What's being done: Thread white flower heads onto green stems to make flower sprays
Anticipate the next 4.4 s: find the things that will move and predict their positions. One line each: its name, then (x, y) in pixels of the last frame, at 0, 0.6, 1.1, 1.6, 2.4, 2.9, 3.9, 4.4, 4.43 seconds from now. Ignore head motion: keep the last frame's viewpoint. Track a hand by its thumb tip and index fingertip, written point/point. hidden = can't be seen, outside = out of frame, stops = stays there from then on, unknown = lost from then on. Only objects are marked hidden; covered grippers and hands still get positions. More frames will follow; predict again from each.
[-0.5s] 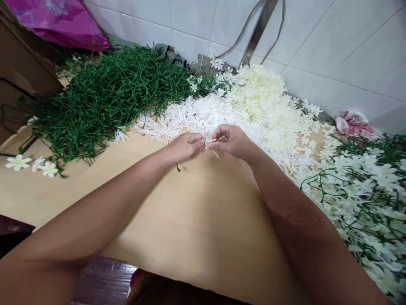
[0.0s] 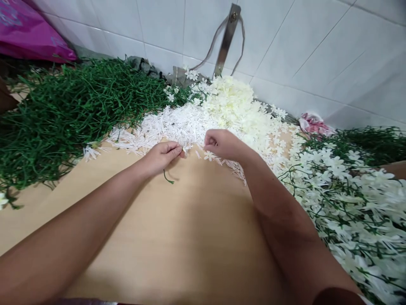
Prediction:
green forked stem: (166, 175) (168, 174) (170, 175) (176, 179) (170, 174) stops
white flower head: hidden hidden hidden hidden (207, 159) (190, 148) (186, 145) stops
left hand: (187, 149)/(182, 158) (177, 145)/(176, 152) (179, 147)/(179, 151) (185, 153)/(186, 158) (189, 161)/(194, 160) (187, 150)/(185, 157) (185, 148)/(183, 154) (186, 147)/(183, 147) (186, 147)/(181, 146)
right hand: (207, 148)/(208, 147) (253, 123)/(248, 120) (214, 148)/(208, 152) (215, 155)/(211, 157) (209, 155)/(209, 156) (190, 149)/(194, 148) (187, 147)/(191, 146) (186, 144)/(193, 142) (187, 143)/(194, 141)

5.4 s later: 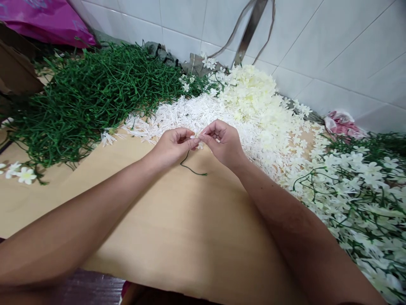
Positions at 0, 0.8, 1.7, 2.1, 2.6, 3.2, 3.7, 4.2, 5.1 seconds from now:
green forked stem: (183, 164) (183, 164) (183, 164) (183, 164) (183, 164) (183, 164) (183, 164) (187, 156) (194, 141)
white flower head: (200, 146) (200, 146) (200, 146) (200, 146) (200, 146) (200, 146) (200, 146) (189, 154) (169, 168)
white flower head: (197, 136) (196, 138) (196, 138) (200, 139) (199, 140) (198, 138) (207, 133) (218, 126) (204, 139)
left hand: (206, 140)/(196, 144) (201, 141)/(193, 150) (196, 143)/(191, 151) (193, 143)/(191, 148) (191, 138)/(196, 140) (192, 140)/(190, 143) (199, 150)/(196, 150) (196, 158)/(196, 161) (202, 140)/(194, 143)
right hand: (198, 135)/(204, 137) (199, 136)/(202, 139) (197, 140)/(201, 142) (197, 141)/(203, 141) (198, 141)/(203, 140) (194, 140)/(201, 138) (202, 133)/(209, 133) (212, 126)/(217, 126) (202, 140)/(207, 140)

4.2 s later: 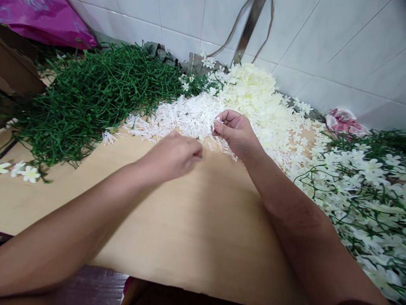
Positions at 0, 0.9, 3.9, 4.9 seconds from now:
green forked stem: (184, 159) (193, 139) hidden hidden
white flower head: (186, 155) (169, 166) hidden hidden
white flower head: (216, 124) (202, 137) hidden hidden
left hand: (195, 155)/(195, 158) (201, 138)/(193, 141) (199, 146)/(200, 150) (204, 137)/(201, 147)
right hand: (210, 124)/(216, 124) (201, 137)/(206, 138) (146, 115)/(141, 119) (221, 156)/(213, 151)

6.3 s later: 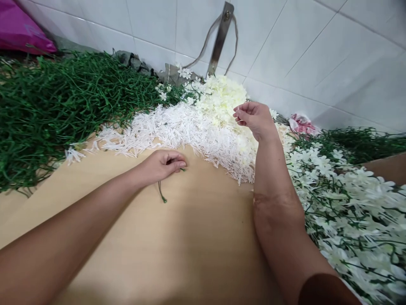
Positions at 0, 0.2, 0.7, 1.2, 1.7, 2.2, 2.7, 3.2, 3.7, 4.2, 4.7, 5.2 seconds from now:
green forked stem: (160, 186) (157, 187) (155, 189) (156, 189) (163, 181) (163, 181) (163, 181) (163, 181) (163, 181) (163, 181) (163, 181) (162, 175)
white flower head: hidden hidden hidden hidden (213, 113) (175, 142) (175, 143) (171, 145) (171, 144) (171, 146) (181, 140) (182, 142)
left hand: (188, 165)/(188, 168) (189, 165)/(188, 168) (188, 167)/(188, 171) (187, 165)/(188, 169) (187, 154)/(185, 157) (175, 138)/(172, 146) (174, 141)/(171, 145) (168, 142)/(165, 145) (167, 143)/(165, 146) (167, 144)/(166, 147) (177, 156)/(176, 156) (175, 157)/(173, 159)
right hand: (235, 114)/(237, 113) (240, 117)/(242, 113) (235, 125)/(232, 126) (228, 120)/(226, 121) (209, 113)/(212, 114) (172, 140)/(178, 140) (172, 140)/(176, 141) (168, 142)/(171, 142) (171, 142)/(173, 143) (170, 147)/(173, 148) (172, 141)/(182, 136) (178, 144)/(183, 139)

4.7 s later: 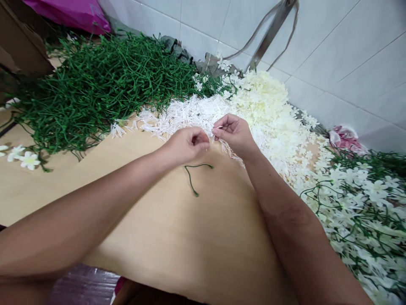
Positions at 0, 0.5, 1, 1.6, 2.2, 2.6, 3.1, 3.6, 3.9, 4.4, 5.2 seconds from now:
green forked stem: (188, 169) (189, 163) (193, 149) (186, 155) (181, 157) (181, 155) (183, 150) (185, 166) stops
white flower head: (215, 131) (216, 134) (210, 138) (204, 143) (203, 144) (200, 143) (205, 140) (209, 182) stops
left hand: (209, 148)/(207, 147) (206, 148)/(203, 149) (204, 140)/(201, 139) (204, 140)/(199, 141) (200, 144)/(198, 144) (197, 144)/(197, 143) (207, 144)/(199, 144) (204, 150)/(197, 153) (196, 135)/(191, 139) (195, 134)/(191, 137) (200, 138)/(195, 142)
right hand: (210, 131)/(217, 128) (216, 135)/(218, 131) (210, 137)/(213, 136) (202, 145)/(208, 139) (201, 148)/(206, 144) (197, 147)/(204, 143) (209, 143)/(210, 137) (212, 146)/(206, 145) (218, 144)/(213, 142) (205, 141)/(202, 145) (259, 131)/(256, 130)

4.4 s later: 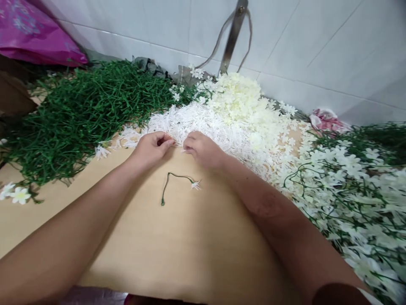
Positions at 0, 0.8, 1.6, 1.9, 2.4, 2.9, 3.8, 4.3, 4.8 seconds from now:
white flower head: hidden hidden hidden (242, 119) (205, 125) (181, 141) (181, 142) (184, 144) (190, 139)
left hand: (175, 143)/(173, 146) (180, 146)/(178, 150) (181, 147)/(179, 151) (182, 147)/(179, 152) (187, 144)/(186, 137) (180, 140)/(178, 140) (180, 142)/(178, 144) (181, 145)/(178, 143) (161, 192)/(164, 194)
right hand: (187, 147)/(186, 151) (239, 128)/(236, 128) (238, 128)/(241, 129) (239, 122)/(241, 123) (200, 129)/(205, 130) (179, 138)/(189, 135) (185, 143)/(184, 148) (180, 143)/(187, 142) (189, 140)/(194, 137)

